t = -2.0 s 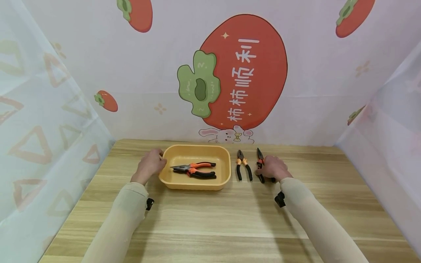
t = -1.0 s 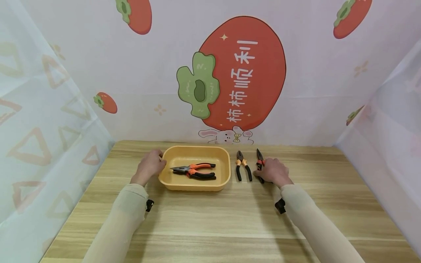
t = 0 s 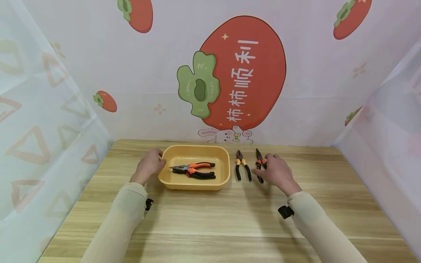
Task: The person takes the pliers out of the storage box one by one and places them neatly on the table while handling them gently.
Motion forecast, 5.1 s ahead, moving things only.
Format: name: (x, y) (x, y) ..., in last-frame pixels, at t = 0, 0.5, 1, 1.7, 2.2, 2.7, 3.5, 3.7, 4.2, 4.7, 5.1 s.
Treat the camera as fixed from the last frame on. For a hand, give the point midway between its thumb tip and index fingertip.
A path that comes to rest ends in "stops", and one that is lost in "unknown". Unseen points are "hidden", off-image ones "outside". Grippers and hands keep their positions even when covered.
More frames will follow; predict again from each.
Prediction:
right hand: (257, 165) (251, 166) (244, 164) (234, 162) (225, 161) (214, 160) (203, 163) (201, 163) (198, 163) (195, 165) (192, 167)

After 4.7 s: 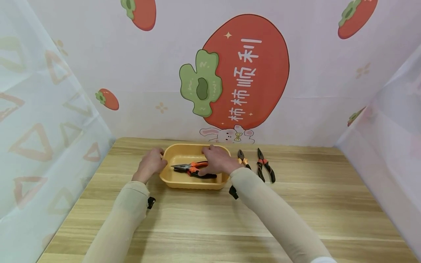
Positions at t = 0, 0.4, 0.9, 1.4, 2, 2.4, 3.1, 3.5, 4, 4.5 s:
right hand: (196, 164) (193, 166) (191, 169) (192, 173) (193, 172) (194, 172) (194, 173) (195, 169) stops

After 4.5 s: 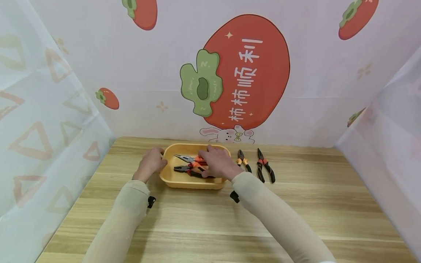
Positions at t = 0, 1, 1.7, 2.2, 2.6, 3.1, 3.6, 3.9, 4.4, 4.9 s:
orange and black needle-nose pliers: (198, 161) (204, 159) (213, 155) (221, 154) (229, 152) (241, 150) (256, 149) (263, 150) (272, 153) (280, 156)
right hand: (197, 167) (204, 165) (213, 161) (222, 160) (229, 158) (242, 156) (256, 155) (263, 158) (272, 161) (279, 163)

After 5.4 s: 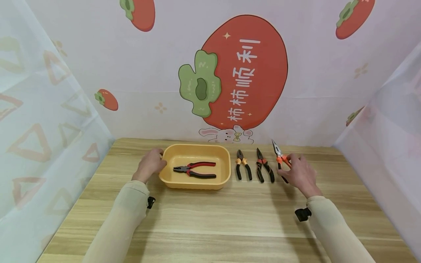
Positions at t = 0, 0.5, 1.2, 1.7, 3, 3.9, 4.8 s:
right hand: (281, 166) (282, 170) (282, 173) (282, 174) (281, 176) (283, 170) (272, 165)

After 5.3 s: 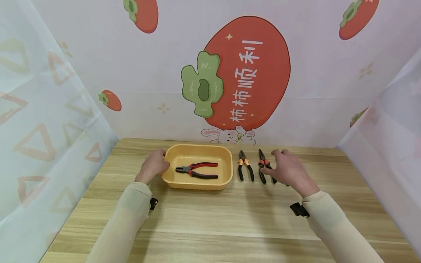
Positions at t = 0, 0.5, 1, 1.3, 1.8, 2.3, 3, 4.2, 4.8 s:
right hand: (265, 163) (253, 161) (240, 159) (232, 160) (220, 161) (210, 161) (201, 161) (192, 165) (191, 169)

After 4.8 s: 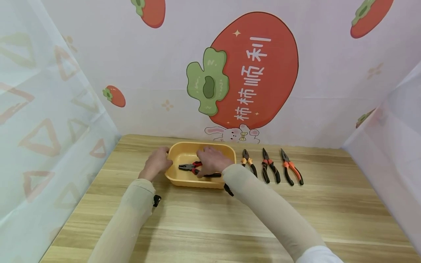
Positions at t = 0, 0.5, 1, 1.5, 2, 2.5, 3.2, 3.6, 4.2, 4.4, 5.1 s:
red and black combination pliers: (196, 168) (196, 168) (196, 168) (196, 168) (196, 169) (197, 168) (198, 166) (198, 164) (201, 162) (202, 162) (213, 160)
right hand: (194, 167) (195, 170) (196, 173) (197, 172) (197, 172) (198, 172) (199, 168) (200, 167) (204, 167) (205, 167) (216, 166)

